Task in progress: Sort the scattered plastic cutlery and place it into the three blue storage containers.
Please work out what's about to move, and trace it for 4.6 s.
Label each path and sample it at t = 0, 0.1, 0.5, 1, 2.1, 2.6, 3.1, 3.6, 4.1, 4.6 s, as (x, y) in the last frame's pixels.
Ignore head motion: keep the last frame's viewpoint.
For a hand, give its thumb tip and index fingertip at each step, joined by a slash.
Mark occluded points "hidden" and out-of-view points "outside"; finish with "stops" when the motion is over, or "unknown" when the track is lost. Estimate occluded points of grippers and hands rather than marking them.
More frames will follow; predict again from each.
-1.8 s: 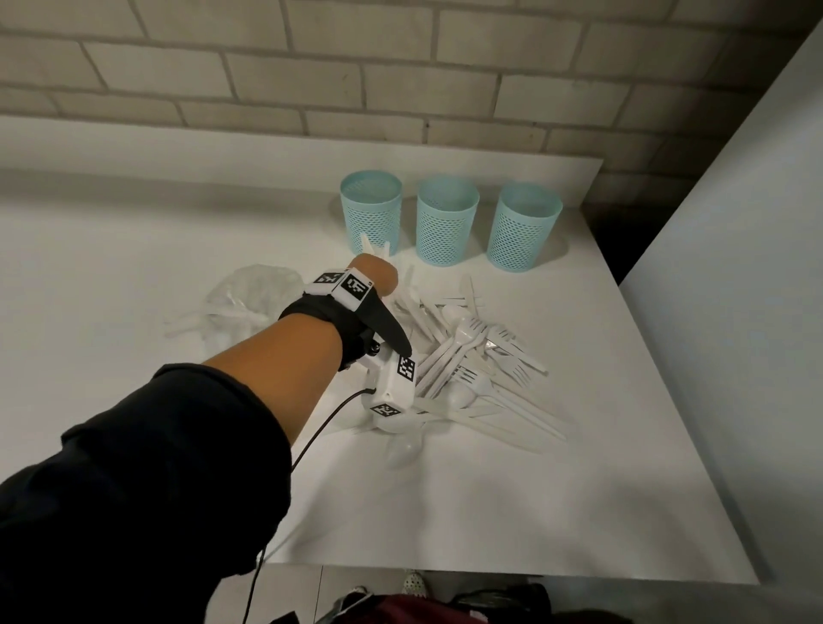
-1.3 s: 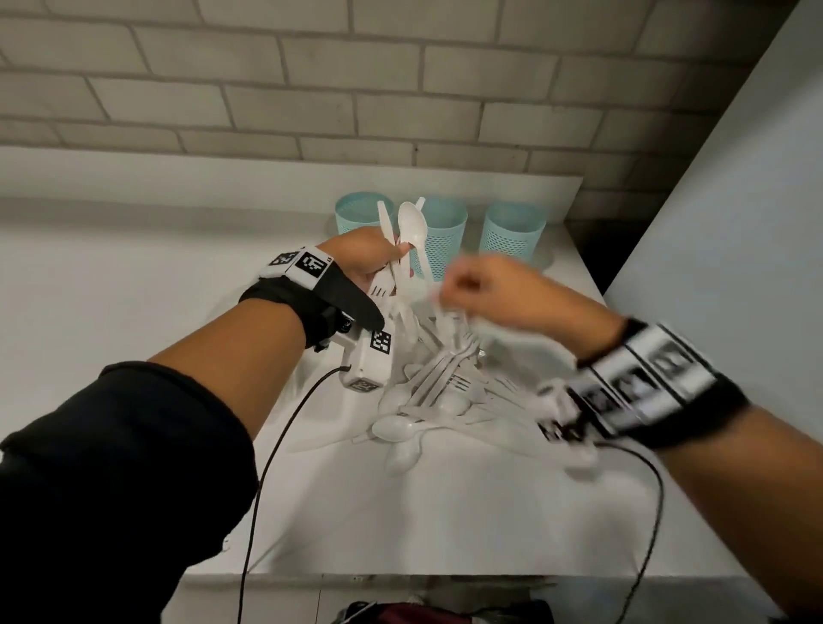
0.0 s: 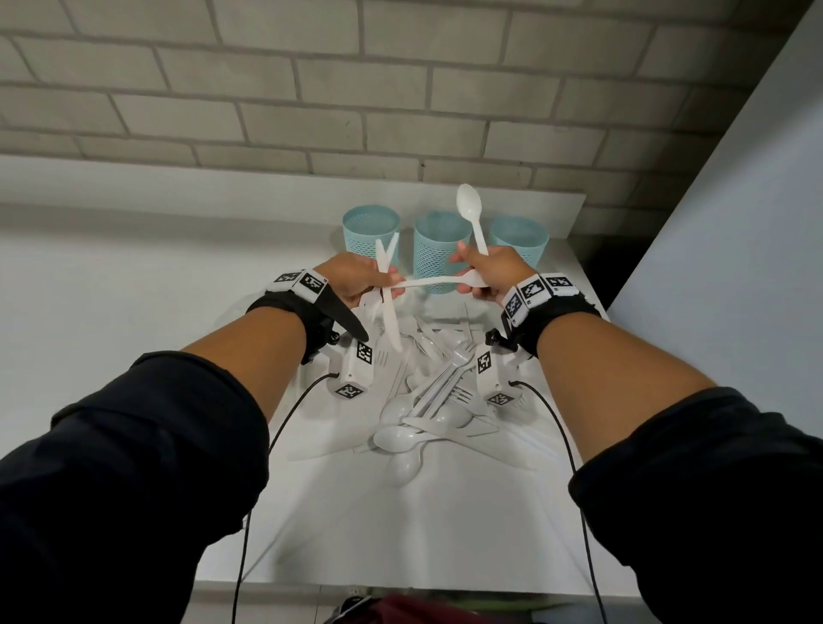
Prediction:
white plastic spoon: (476, 224) (484, 212) (497, 234) (479, 221) hidden hidden hidden (504, 225) stops
white plastic spoon: (437, 279) (440, 276) (433, 244) (484, 220) hidden hidden hidden (521, 241) stops
white plastic knife: (388, 299) (390, 299) (396, 285) (416, 262) (422, 242) (390, 229) (402, 158) (398, 221) stops
white plastic fork: (383, 270) (392, 268) (386, 262) (408, 246) (407, 247) (376, 242) (354, 241) (354, 224) (423, 212) (463, 216)
left hand: (398, 276)/(398, 277) (405, 285)/(405, 285) (402, 269)/(401, 266) (420, 244)/(420, 245) (415, 223)/(421, 217) (371, 221)/(379, 223) (348, 218)/(360, 223) (343, 213)/(343, 210) (423, 225)/(415, 206) (390, 293)/(382, 299)
right hand: (458, 241)/(452, 260) (468, 227)/(461, 249) (480, 224)/(468, 223) (477, 211)/(462, 217) (511, 177)/(511, 168) (411, 239)/(411, 238) (442, 149)/(437, 145) (405, 175)/(408, 174) (439, 196)/(444, 191) (475, 198)/(476, 190)

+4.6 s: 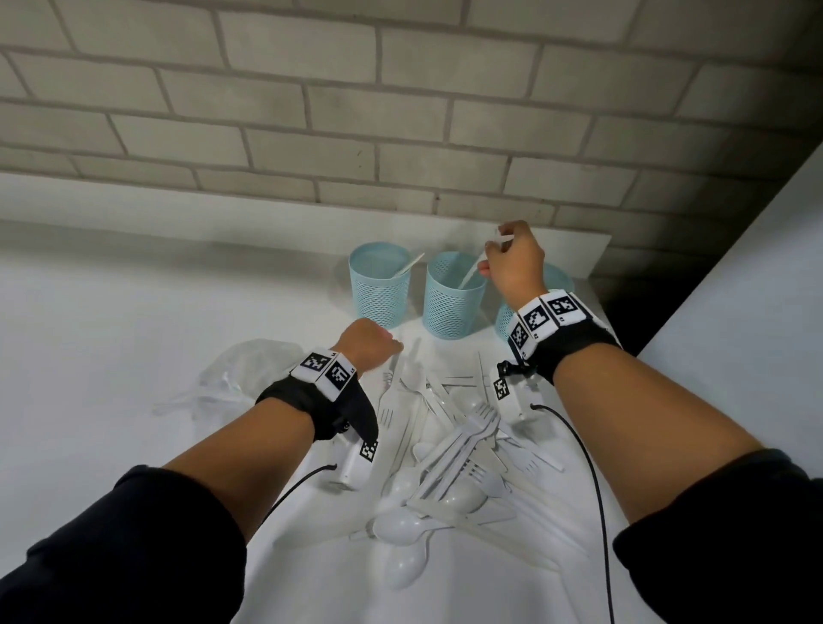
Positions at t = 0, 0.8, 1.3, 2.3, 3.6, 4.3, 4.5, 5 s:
white plastic fork: (481, 261) (449, 262) stops
bunch of white plastic forks: hidden hidden (427, 412) (431, 352) (437, 349) (430, 314) (435, 315) (454, 278)
bunch of white plastic knives: hidden hidden (409, 411) (424, 308) (425, 327) (414, 339) (416, 341) (430, 326)
pile of white plastic cutlery: (450, 470) (445, 466) (443, 477) (446, 499) stops
left hand: (398, 343)/(388, 352) (408, 382)/(391, 393) (407, 381)/(401, 387) (415, 315)/(425, 302) (427, 321)/(431, 317) (431, 317)/(428, 301) (433, 322)/(431, 308) (428, 294)/(436, 303)
right hand: (495, 243)/(496, 233) (462, 443)/(478, 368) (430, 409)/(448, 355) (430, 337)/(435, 320) (438, 324)/(444, 343) (404, 288)/(422, 291) (411, 293)/(427, 306) (451, 255)/(437, 259)

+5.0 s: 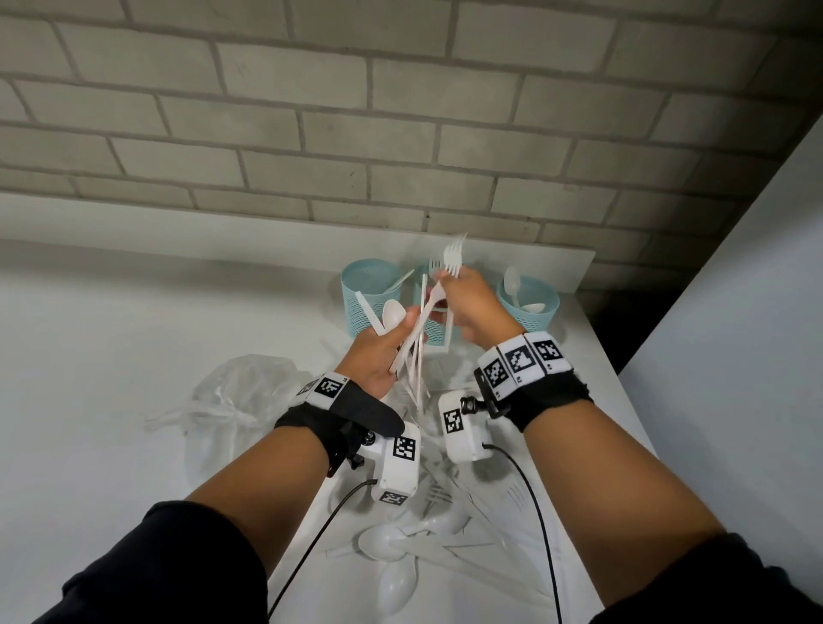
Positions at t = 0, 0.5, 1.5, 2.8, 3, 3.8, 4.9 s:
bunch of white plastic forks: (440, 293) (483, 234) (459, 279) stops
bunch of white plastic knives: (419, 340) (407, 336) (397, 317) (416, 292) (432, 222) hidden (393, 279)
white plastic spoon: (399, 345) (398, 354) (389, 345) (384, 360) (375, 360) (393, 350) (517, 284)
white plastic fork: (382, 332) (381, 339) (372, 322) (364, 338) (350, 332) (367, 333) (432, 295)
left hand: (417, 309)/(426, 317) (416, 322)/(413, 314) (404, 306)/(401, 298) (392, 312)/(403, 317) (358, 290)/(378, 298) (392, 316)/(402, 301) (412, 293)/(411, 290)
right hand: (439, 271)/(426, 275) (494, 216)/(489, 211) (445, 310)/(446, 334) (407, 273)/(409, 281) (429, 202)/(428, 213) (366, 293)/(370, 296) (543, 258)/(555, 249)

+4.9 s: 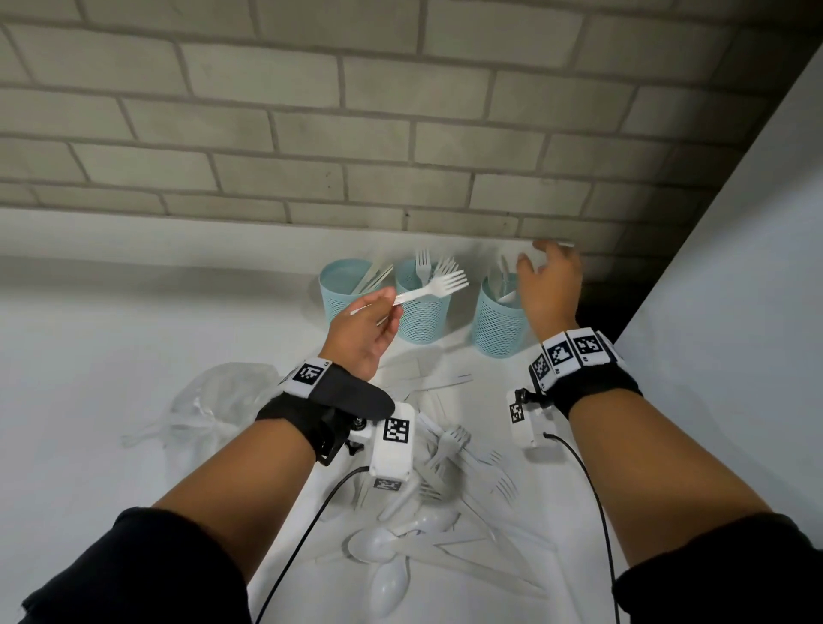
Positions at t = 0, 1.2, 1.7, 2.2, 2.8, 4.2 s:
white plastic fork: (414, 293) (423, 275) (423, 275) (423, 275) (423, 275) hidden
white plastic spoon: hidden hidden hidden (425, 408) (426, 339) (429, 346)
pile of white plastic cutlery: (444, 502) (430, 498) (427, 474) (421, 475) (445, 512) (445, 512)
left hand: (393, 293)/(392, 289) (398, 622)/(395, 454) (408, 508)/(373, 436) (393, 430)/(367, 426) (395, 481)/(366, 445) (392, 370)/(396, 368)
right hand: (522, 253)/(533, 243) (369, 408)/(373, 355) (395, 416)/(403, 372) (401, 401)/(414, 400) (421, 347)/(421, 355) (425, 358)/(411, 349)

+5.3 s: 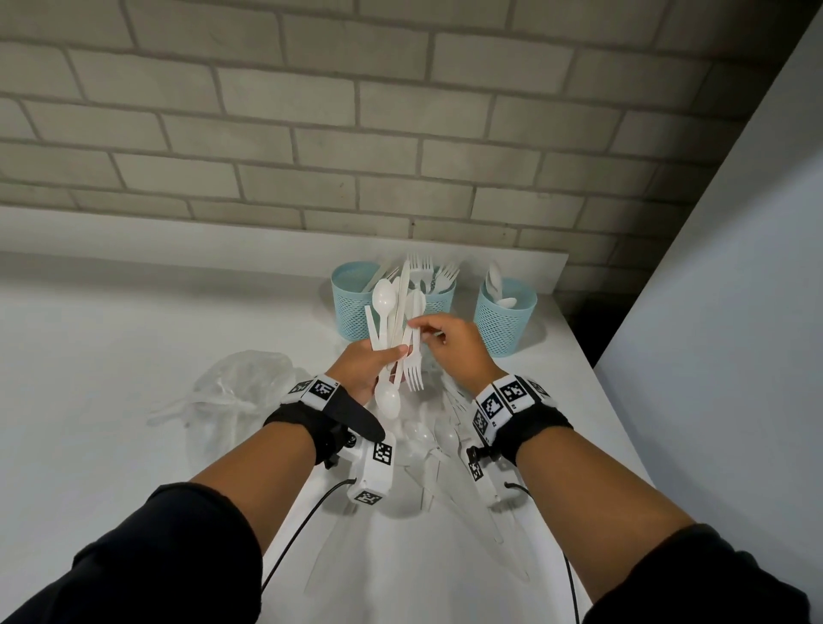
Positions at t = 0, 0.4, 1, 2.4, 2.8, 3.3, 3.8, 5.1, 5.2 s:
white plastic fork: (413, 347) (452, 252) (422, 268) (422, 268) hidden hidden hidden hidden hidden
white plastic spoon: (410, 328) (402, 319) (405, 315) (424, 361) (443, 310) (540, 245) (499, 283) stops
white plastic spoon: (381, 367) (372, 358) (380, 385) (380, 336) (454, 309) (564, 236) hidden (521, 289) (521, 289)
white plastic spoon: (385, 322) (375, 313) (378, 314) (328, 256) (383, 291) (409, 293) (386, 298) (349, 305) (347, 304)
pair of white plastic knives: (400, 311) (391, 296) (394, 292) (333, 228) (395, 269) (423, 277) (406, 286) (386, 289) (378, 288)
left hand: (406, 350)/(408, 337) (397, 337)/(401, 327) (403, 337)/(409, 328) (361, 261)/(362, 253) (407, 308)/(412, 297) (422, 312)/(439, 295) (412, 306)/(417, 290) (371, 296)/(386, 306) (370, 295)/(385, 305)
right hand: (428, 334)/(411, 320) (447, 270)/(446, 267) (433, 258)/(440, 255) (389, 367)/(400, 372) (450, 291)/(432, 296) (552, 226)/(546, 224) (511, 247)/(528, 221) (377, 275)/(382, 286) (363, 274)/(368, 285)

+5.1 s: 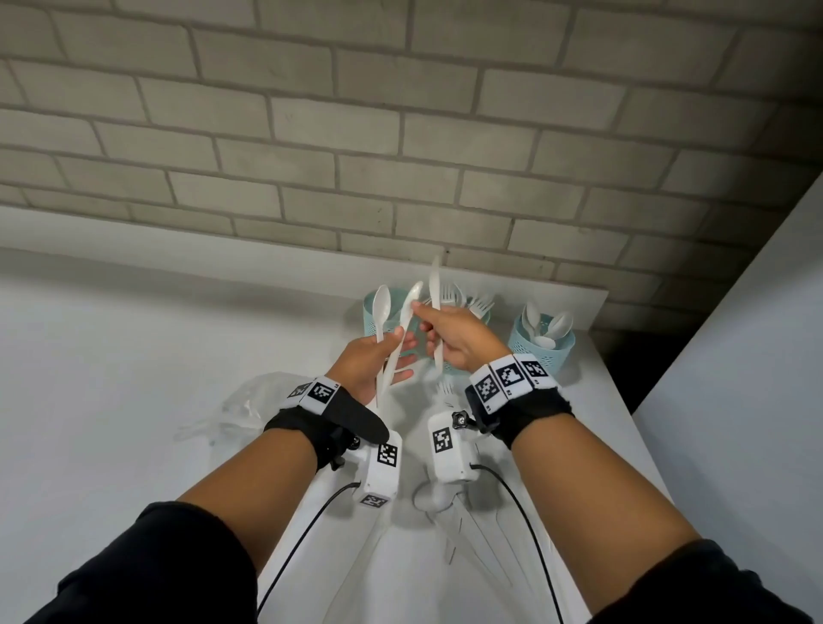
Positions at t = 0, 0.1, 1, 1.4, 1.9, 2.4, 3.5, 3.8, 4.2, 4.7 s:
white plastic spoon: (381, 335) (379, 334) (363, 334) (433, 328) (576, 306) (549, 339) stops
pair of white plastic knives: (419, 322) (411, 320) (398, 309) stops
white plastic knife: (354, 573) (354, 573) (354, 573) (354, 573) (354, 573) (354, 573) (411, 395) (437, 352) (436, 365) (429, 369)
bunch of white plastic forks: (468, 422) (468, 422) (468, 422) (468, 422) (468, 422) (468, 422) (455, 346) (467, 316) (469, 325) (458, 341)
left hand: (404, 327)/(417, 337) (402, 326)/(416, 337) (374, 321)/(382, 321) (437, 328)/(451, 338) (445, 408)/(436, 422) (402, 533)/(366, 504) (411, 379)/(418, 376) (440, 336)/(456, 347) (447, 343)/(458, 353) (449, 364)/(457, 377)
right hand: (411, 305)/(416, 317) (397, 304)/(401, 315) (401, 259)/(410, 247) (429, 295)/(427, 295) (620, 268)/(611, 271) (465, 355)/(468, 350) (448, 359)/(439, 350) (458, 318)/(449, 307) (462, 323)/(456, 312) (445, 338)/(438, 331)

